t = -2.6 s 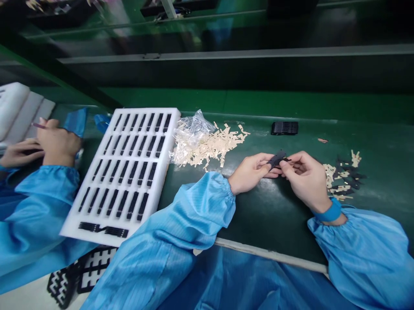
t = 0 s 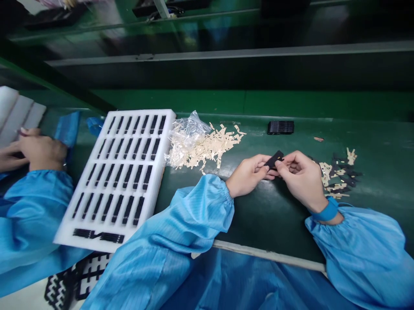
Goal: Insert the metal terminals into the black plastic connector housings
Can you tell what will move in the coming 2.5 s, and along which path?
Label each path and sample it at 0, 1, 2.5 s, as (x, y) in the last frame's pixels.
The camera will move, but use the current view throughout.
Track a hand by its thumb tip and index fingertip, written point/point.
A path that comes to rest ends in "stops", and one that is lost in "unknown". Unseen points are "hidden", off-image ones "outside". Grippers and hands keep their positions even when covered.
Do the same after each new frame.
left hand: (275, 167)/(277, 162) (274, 158)/(270, 157) (273, 169)/(271, 168)

